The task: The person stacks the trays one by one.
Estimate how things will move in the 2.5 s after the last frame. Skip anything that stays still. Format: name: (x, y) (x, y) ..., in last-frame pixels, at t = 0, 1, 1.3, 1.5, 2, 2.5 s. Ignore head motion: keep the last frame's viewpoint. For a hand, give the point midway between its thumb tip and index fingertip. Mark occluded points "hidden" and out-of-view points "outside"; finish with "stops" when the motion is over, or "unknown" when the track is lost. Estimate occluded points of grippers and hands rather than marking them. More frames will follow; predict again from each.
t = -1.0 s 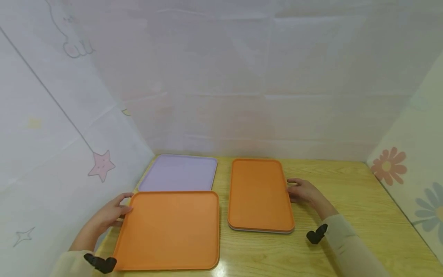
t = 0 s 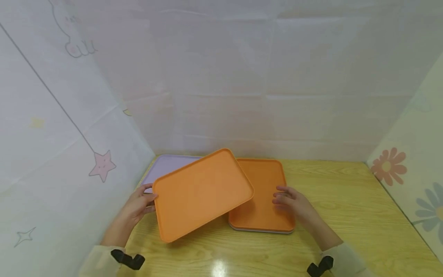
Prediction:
orange tray: (201, 193) (229, 181) (234, 181) (236, 180) (243, 179) (246, 184)
left hand: (151, 190) (181, 185) (186, 185) (189, 185) (196, 185) (200, 185)
right hand: (271, 192) (255, 193) (258, 191) (260, 189) (268, 189) (272, 186)

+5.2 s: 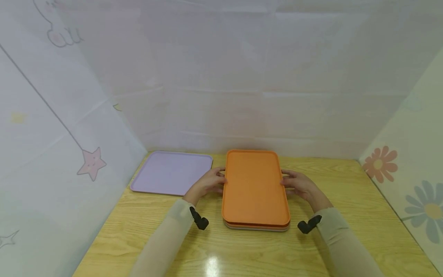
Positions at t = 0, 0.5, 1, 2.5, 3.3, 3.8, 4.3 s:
left hand: (222, 175) (223, 175) (220, 176) (152, 167) (144, 168) (140, 174) (134, 182)

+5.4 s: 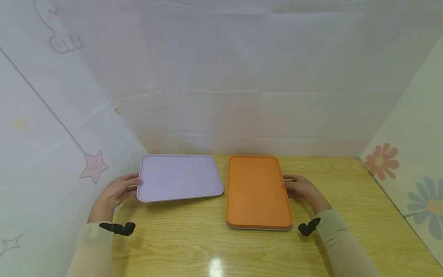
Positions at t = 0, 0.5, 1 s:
purple tray: (180, 177) (182, 173) (202, 171)
left hand: (136, 178) (137, 177) (154, 176)
right hand: (277, 181) (282, 179) (264, 187)

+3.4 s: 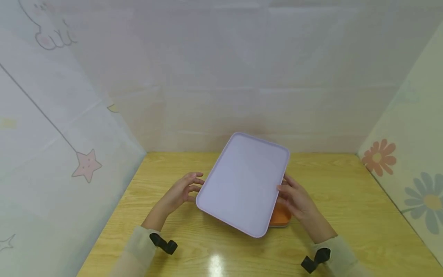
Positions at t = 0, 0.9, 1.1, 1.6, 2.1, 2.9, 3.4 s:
left hand: (195, 176) (211, 176) (211, 176) (215, 175) (217, 173) stops

